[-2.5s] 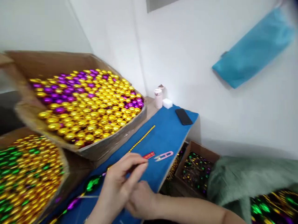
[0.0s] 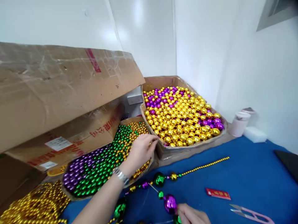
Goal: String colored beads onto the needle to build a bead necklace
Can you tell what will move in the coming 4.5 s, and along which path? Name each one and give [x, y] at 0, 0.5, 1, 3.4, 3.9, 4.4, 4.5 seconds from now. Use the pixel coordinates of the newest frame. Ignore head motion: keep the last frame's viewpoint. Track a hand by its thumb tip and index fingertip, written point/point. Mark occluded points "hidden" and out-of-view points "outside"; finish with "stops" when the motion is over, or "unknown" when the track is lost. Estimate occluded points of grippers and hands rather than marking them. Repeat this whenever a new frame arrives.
large gold bead: hidden [171, 131] [148, 166] hidden hidden [157, 189] [156, 190]
small purple bead: hidden hidden hidden hidden hidden [129, 181] [135, 183]
left hand: [155, 142]/[157, 141] [176, 135]/[173, 133] [143, 160]/[148, 159] [132, 184]/[136, 174] [86, 169]/[85, 168] [129, 180]/[132, 175] [135, 181]/[136, 177]

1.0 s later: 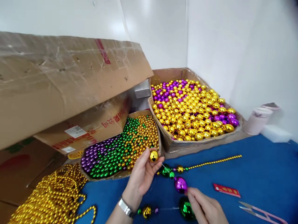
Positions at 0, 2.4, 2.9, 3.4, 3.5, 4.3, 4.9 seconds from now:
long beading needle: hidden hidden hidden [165, 182] [164, 184] [169, 183] [189, 184]
large green bead: hidden hidden hidden hidden hidden [185, 207] [123, 211]
large purple bead: hidden hidden hidden [180, 195] [179, 195] [180, 189] [198, 193]
large gold bead: [154, 156] hidden hidden [164, 178] [162, 179] [165, 178] [192, 181]
small purple bead: hidden hidden hidden [139, 167] [145, 169] [156, 172] hidden
left hand: [151, 150]/[156, 149] [140, 171]/[144, 162] [99, 155]/[97, 154] [137, 167]/[140, 163] [143, 169]/[144, 165] [157, 174]/[155, 170] [188, 166]/[188, 168]

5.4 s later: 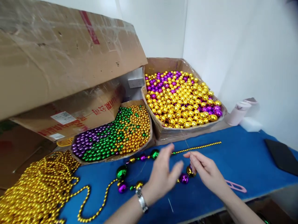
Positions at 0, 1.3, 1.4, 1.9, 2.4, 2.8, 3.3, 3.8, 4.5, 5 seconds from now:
long beading needle: [191, 163] [211, 128] [208, 129] [190, 139] [138, 216] [144, 185] [144, 189] [144, 193] [145, 176] [147, 171]
large purple bead: [184, 179] [132, 185] stops
large gold bead: [191, 170] [147, 182] stops
large green bead: hidden hidden hidden hidden [36, 213] [119, 179] [119, 179] [125, 180] [151, 182] [153, 178]
right hand: [190, 159]/[183, 158] [210, 147]/[205, 145] [207, 149]/[202, 146] [192, 158]/[188, 154] [160, 197]/[155, 199] [163, 200]/[157, 195] unknown

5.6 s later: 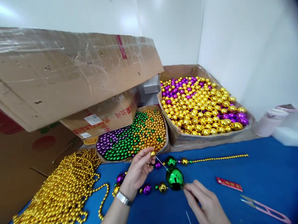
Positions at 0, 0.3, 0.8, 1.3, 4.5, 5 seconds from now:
large green bead: [175, 179] [174, 179] [175, 180] [184, 185] hidden hidden
small gold bead: [153, 154] [154, 157] [156, 158] [180, 176] hidden hidden
left hand: [152, 154]/[153, 150] [152, 156]/[155, 154] [154, 158]/[157, 156] [179, 171]/[179, 174] [199, 103]/[199, 101] [185, 100]/[183, 102]
right hand: [187, 194]/[182, 190] [188, 193]/[182, 191] [188, 194]/[183, 192] [193, 190]/[190, 190] unknown

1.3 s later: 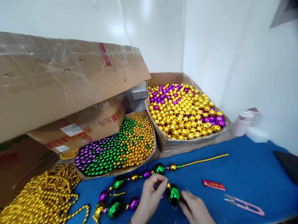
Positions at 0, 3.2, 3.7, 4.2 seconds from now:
large green bead: [174, 194] hidden hidden [178, 180]
large purple bead: hidden hidden [165, 108] [148, 157]
left hand: [167, 180]/[168, 183] [184, 109]/[184, 108] [171, 107]/[169, 108] [145, 153]/[151, 152]

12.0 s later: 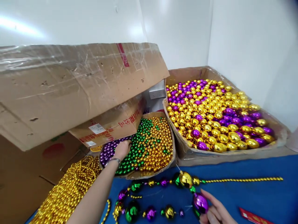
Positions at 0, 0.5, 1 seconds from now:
small purple bead: hidden [149, 151] [168, 166]
left hand: [133, 145]/[131, 143] [148, 149]/[150, 148] [166, 164]/[169, 163]

